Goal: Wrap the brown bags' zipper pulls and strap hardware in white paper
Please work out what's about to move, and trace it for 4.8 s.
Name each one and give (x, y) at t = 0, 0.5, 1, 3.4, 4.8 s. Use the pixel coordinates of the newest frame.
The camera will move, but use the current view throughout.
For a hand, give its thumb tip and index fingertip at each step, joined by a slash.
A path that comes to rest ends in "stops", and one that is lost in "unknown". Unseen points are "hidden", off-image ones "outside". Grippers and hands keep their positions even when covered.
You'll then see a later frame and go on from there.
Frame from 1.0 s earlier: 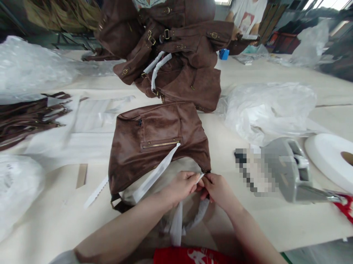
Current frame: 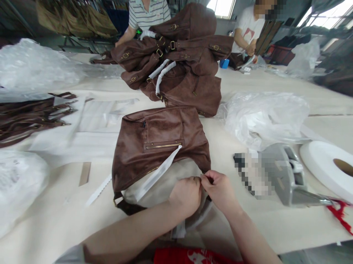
small white paper piece: (201, 178) (201, 186) hidden hidden hidden
left hand: (200, 186)/(202, 189) (204, 183)/(201, 191) (199, 177)/(200, 192) (44, 175)/(50, 168) (194, 164)/(195, 164)
right hand: (202, 177)/(204, 186) (204, 182)/(208, 197) (220, 163)/(219, 177) unknown

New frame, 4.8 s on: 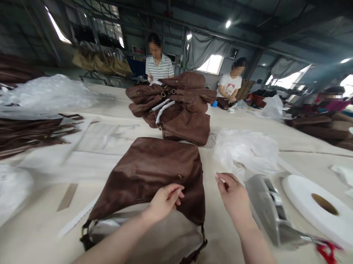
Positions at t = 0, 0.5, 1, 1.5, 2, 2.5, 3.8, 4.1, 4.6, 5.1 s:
brown leather shoulder bag: (157, 172) (157, 172) (169, 173) (174, 178) stops
small white paper piece: hidden (174, 183) (174, 184) (183, 197) (182, 197) (181, 194) stops
left hand: (183, 190)/(184, 191) (175, 178)/(175, 188) (176, 183)/(176, 185) (181, 197)/(182, 200) (181, 197)/(181, 200) (177, 197)/(181, 198) (181, 194)/(184, 197) stops
right hand: (220, 180)/(216, 177) (184, 188)/(181, 180) (190, 213)/(183, 211) (194, 193)/(192, 193) (190, 194)/(188, 194) (187, 198)/(184, 195) (184, 190)/(183, 197) (187, 191)/(186, 200) (187, 191)/(186, 198) (184, 192)/(182, 198)

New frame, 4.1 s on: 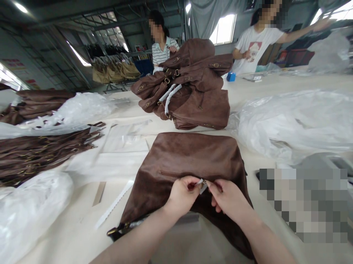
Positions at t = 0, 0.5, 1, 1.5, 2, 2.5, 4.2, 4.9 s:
right hand: (208, 182)/(209, 193) (208, 183)/(208, 191) (205, 184)/(203, 190) (204, 187)/(201, 193) (202, 182)/(204, 192) (201, 182)/(200, 190) (305, 213)/(299, 217) (201, 187)/(201, 192)

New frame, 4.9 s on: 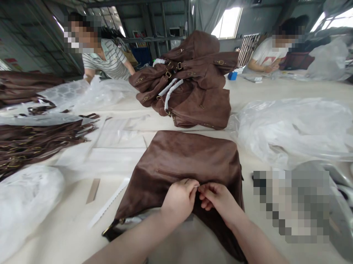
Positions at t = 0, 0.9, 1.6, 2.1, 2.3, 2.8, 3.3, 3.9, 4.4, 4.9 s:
small white paper piece: hidden (202, 190) (200, 186) (204, 192) (210, 187) hidden hidden (208, 181) (207, 180) (205, 178)
left hand: (193, 188)/(199, 189) (200, 193)/(203, 192) (199, 188)/(204, 185) (197, 185)/(202, 187) (209, 186)/(208, 186) (205, 184)/(206, 184) (206, 182)/(205, 181) (208, 181)/(206, 180) (208, 182)/(214, 168) (109, 174)/(117, 176)
right hand: (199, 189)/(199, 194) (206, 193)/(206, 196) (205, 186)/(208, 197) (208, 196)/(208, 207) (216, 192)/(215, 198) (212, 195)/(215, 193) (215, 186)/(215, 189) (217, 186)/(216, 188) (229, 179)/(229, 181) (222, 179)/(216, 182)

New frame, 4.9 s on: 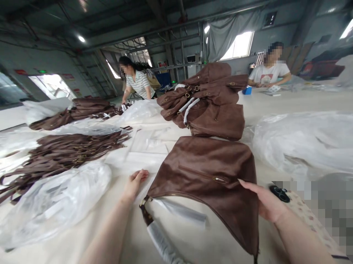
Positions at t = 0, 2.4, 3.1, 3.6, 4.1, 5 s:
brown leather shoulder bag: (208, 175) (303, 105) stops
brown leather shoulder bag: (215, 121) (218, 121) (231, 180) (229, 182) (201, 183) (200, 183)
left hand: (144, 169)/(147, 173) (207, 121)/(202, 123) outside/(236, 239) (196, 213)/(201, 210) (214, 191)/(214, 171) (209, 189)/(211, 180)

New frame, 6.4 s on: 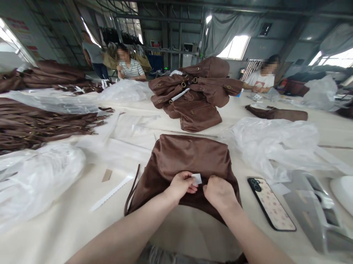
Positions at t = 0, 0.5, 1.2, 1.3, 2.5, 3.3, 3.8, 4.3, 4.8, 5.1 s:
small white paper piece: (197, 178) (199, 185) (200, 182) (200, 181) (202, 181) (202, 180) (207, 178) (202, 184) stops
left hand: (198, 179)/(198, 180) (196, 185)/(199, 188) (200, 182)/(200, 189) (200, 182)/(200, 190) (201, 182)/(204, 186) (203, 180)/(204, 184) (203, 188)/(207, 180) (204, 181)/(203, 185) (204, 184)/(201, 188) (204, 185)/(200, 187)
right hand: (209, 184)/(211, 185) (209, 187)/(209, 192) (208, 187)/(208, 192) (208, 187)/(208, 192) (205, 185)/(205, 189) (204, 179)/(203, 189) (208, 178)/(209, 188) (205, 179)/(204, 191) (287, 198)/(279, 201) outside

